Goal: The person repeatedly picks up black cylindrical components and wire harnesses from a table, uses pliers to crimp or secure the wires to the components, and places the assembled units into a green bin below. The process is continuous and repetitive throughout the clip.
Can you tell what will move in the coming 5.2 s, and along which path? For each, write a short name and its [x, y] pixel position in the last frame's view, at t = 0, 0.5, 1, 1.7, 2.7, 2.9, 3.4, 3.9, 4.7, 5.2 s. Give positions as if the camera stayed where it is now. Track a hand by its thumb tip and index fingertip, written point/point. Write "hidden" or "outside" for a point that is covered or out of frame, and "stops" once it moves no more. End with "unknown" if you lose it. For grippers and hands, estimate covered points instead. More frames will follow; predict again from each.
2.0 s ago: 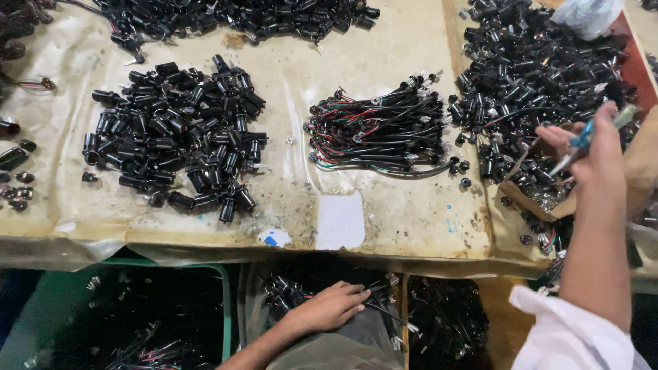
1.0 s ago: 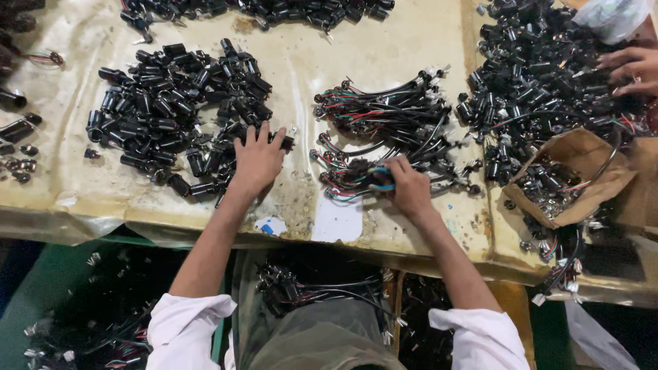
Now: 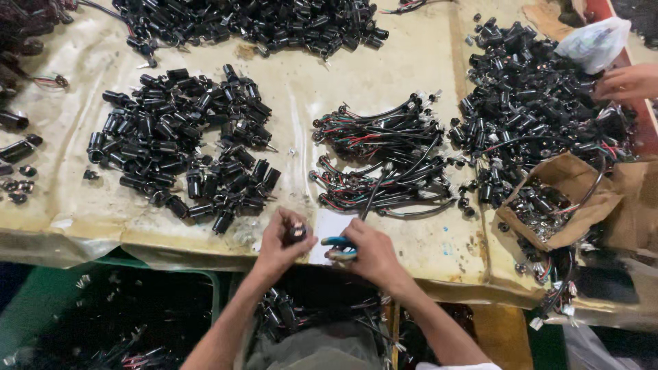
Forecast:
blue-handled pliers: [338, 248] [334, 253] [383, 249] [406, 262] [406, 301] [424, 248] [449, 181] [330, 242] [337, 253] [330, 251]
black cylindrical component: [295, 231] [312, 263] [316, 251] [313, 258] [339, 329] [300, 279] hidden hidden hidden hidden
black wire harness: [372, 197] [364, 203] [380, 212] [376, 209] [350, 253] [346, 256] [327, 309] hidden hidden hidden
black cylindrical component: hidden hidden hidden hidden hidden hidden hidden [282, 189] [318, 262] hidden
black wire harness: hidden hidden hidden hidden hidden hidden hidden [372, 196] [364, 208] [364, 204]
left hand: [314, 239]/[296, 227] [326, 279]/[325, 260] [313, 246]/[323, 250] [330, 269]/[331, 254] [360, 335]/[347, 322] [330, 323]/[333, 306] [291, 301]/[299, 278] [286, 204]/[276, 187] [312, 270]/[325, 255] [268, 174]/[259, 167]
right hand: [339, 256]/[346, 243] [339, 261]/[341, 243] [361, 252]/[369, 247] [366, 261]/[376, 254] [396, 314]/[378, 316] [401, 251]/[395, 251] [416, 181]/[424, 177] [329, 252]/[333, 236] [327, 255]/[335, 240] [321, 253]/[332, 246]

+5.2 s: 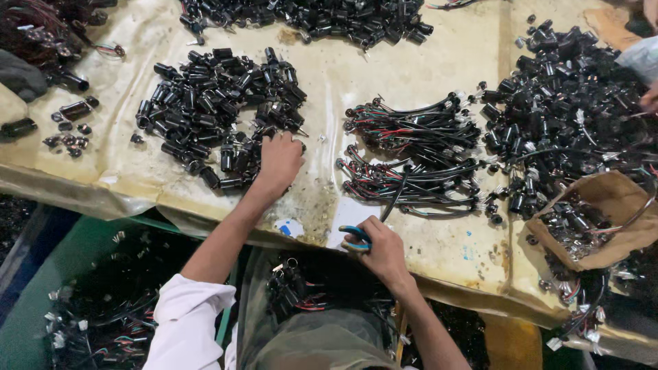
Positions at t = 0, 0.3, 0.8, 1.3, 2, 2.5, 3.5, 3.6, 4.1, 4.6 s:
blue-handled pliers: [355, 238] [356, 243] [364, 264] [417, 267] [378, 263] [371, 264] [394, 160] [436, 154] [344, 238] [351, 229]
black wire harness: [395, 197] [392, 200] [392, 213] [408, 208] [354, 219] [364, 219] [351, 293] [351, 293] hidden hidden
black cylindrical component: hidden [318, 172] [323, 229] [340, 251] [343, 291] [330, 273] hidden hidden hidden hidden
black cylindrical component: hidden hidden hidden hidden hidden hidden hidden hidden [292, 177] [323, 222]
left hand: [303, 155]/[295, 147] [322, 184]/[317, 164] [318, 229]/[331, 234] [345, 266]/[354, 246] [347, 308]/[342, 292] [340, 287]/[340, 271] [303, 314]/[325, 286] [301, 303]/[319, 277] [299, 188]/[292, 169] [315, 218]/[330, 223]
right hand: [346, 239]/[357, 234] [353, 247]/[356, 236] [352, 267]/[358, 257] [370, 257]/[382, 250] [355, 296]/[359, 281] [349, 273]/[362, 266] [391, 165]/[404, 157] [423, 150]/[434, 150] [343, 236]/[347, 222] [352, 236]/[350, 220]

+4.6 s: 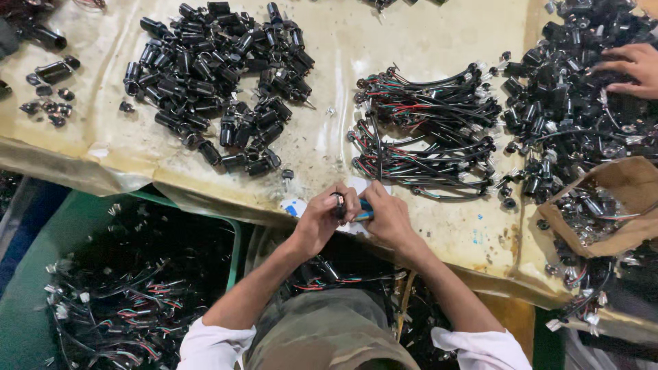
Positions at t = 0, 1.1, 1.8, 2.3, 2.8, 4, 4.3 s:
blue-handled pliers: [363, 211] [460, 273] [442, 147] [476, 127] [360, 210] [427, 272] [381, 248]
black cylindrical component: [338, 206] [358, 275] [317, 292] hidden hidden hidden hidden
black wire harness: [377, 152] [380, 218] [367, 313] [349, 279] hidden hidden hidden
black cylindrical component: hidden hidden hidden hidden [309, 169] [361, 263] [348, 255]
black wire harness: hidden hidden hidden hidden [396, 161] [412, 199] [384, 197]
left hand: [331, 202]/[345, 207] [369, 283]/[366, 269] [326, 308]/[347, 290] [291, 214]/[294, 190] [315, 183]/[308, 162] [364, 279]/[368, 259] [361, 271]/[356, 257]
right hand: [364, 218]/[362, 202] [439, 280]/[414, 274] [417, 153]/[428, 155] [464, 114]/[469, 113] [366, 219]/[366, 203] [384, 264]/[397, 253] [354, 255]/[371, 245]

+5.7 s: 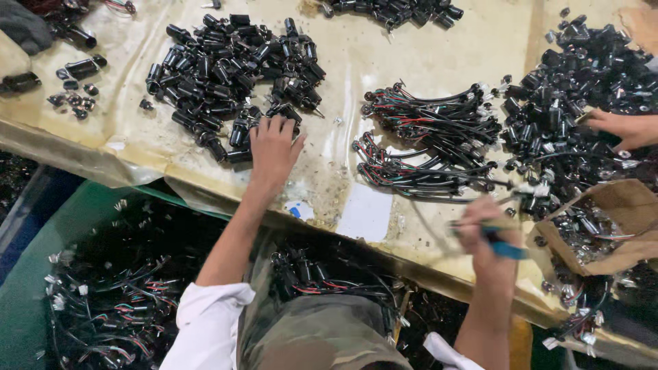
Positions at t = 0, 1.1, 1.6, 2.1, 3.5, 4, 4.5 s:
blue-handled pliers: [498, 242] [373, 233] [373, 226] [377, 225] [372, 222] [365, 223] [391, 255]
black wire harness: [437, 234] [420, 190] [427, 185] [431, 185] [431, 185] [410, 179] [403, 205]
black cylindrical component: hidden [284, 153] [335, 192] hidden hidden hidden hidden
black cylindrical component: hidden hidden hidden hidden [348, 132] [344, 201] [335, 222]
left hand: [305, 140]/[296, 127] [287, 161]/[285, 143] [335, 201]/[342, 185] [421, 66]/[425, 31] [361, 143]/[350, 123] [358, 215]/[357, 199] [334, 222]/[343, 224]
right hand: [456, 226]/[460, 226] [376, 238]/[379, 221] [375, 233]/[378, 215] [374, 224]/[381, 213] [370, 228]/[377, 210] [372, 228]/[369, 213] [369, 252]/[374, 248]

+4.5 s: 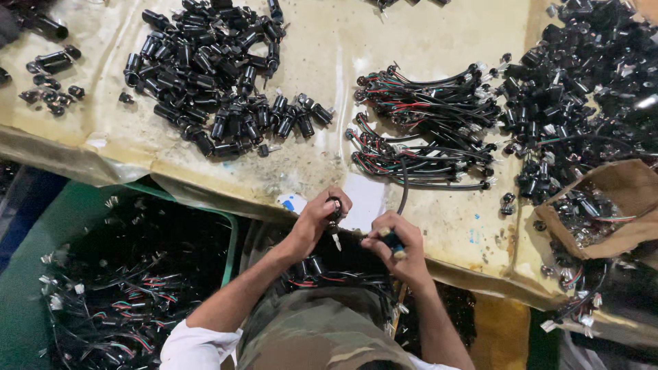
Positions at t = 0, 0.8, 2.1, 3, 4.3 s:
blue-handled pliers: [392, 242] [386, 253] [369, 247] [427, 172] [397, 198]
black wire harness: [405, 190] [382, 196] [373, 193] [367, 285] [350, 285]
black cylindrical component: [334, 209] [348, 267] [332, 256] hidden hidden
left hand: [333, 208]/[343, 211] [356, 290]/[361, 273] [344, 265]/[342, 252] [322, 300]/[341, 282] [322, 195]/[325, 178]
right hand: [369, 239]/[374, 235] [360, 279]/[367, 260] [343, 251]/[358, 245] [402, 176]/[418, 173] [398, 193]/[401, 185]

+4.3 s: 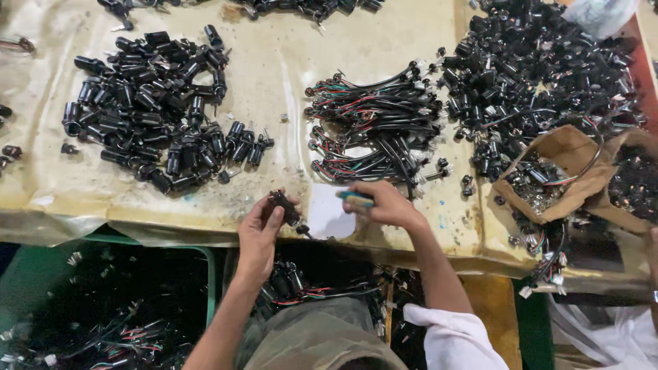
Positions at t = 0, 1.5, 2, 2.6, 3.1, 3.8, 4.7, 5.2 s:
blue-handled pliers: [356, 199] [349, 216] [358, 259] [342, 249] [402, 271] [340, 157] [372, 161] [354, 227]
black cylindrical component: [286, 210] [314, 217] [332, 279] [315, 263] [338, 311] hidden hidden hidden
black wire harness: [404, 175] [382, 169] [322, 205] [313, 209] [330, 236] [341, 284] hidden hidden
black cylindrical component: hidden hidden hidden hidden hidden hidden [289, 197] [291, 229]
black wire harness: hidden hidden hidden hidden hidden hidden [381, 123] [395, 189]
black wire harness: hidden hidden hidden hidden hidden hidden [366, 199] [329, 211]
left hand: [281, 210]/[283, 193] [323, 232]/[328, 215] [340, 291]/[342, 275] [328, 278]/[320, 268] [355, 320]/[348, 310] [297, 311]/[311, 283] [289, 192]/[290, 179] [291, 222]/[298, 224]
right hand: [355, 195]/[357, 187] [343, 223]/[347, 211] [343, 283]/[341, 267] [315, 259]/[329, 254] [400, 279]/[379, 292] [345, 164]/[344, 150] [362, 154]/[366, 148] [361, 231]/[363, 214]

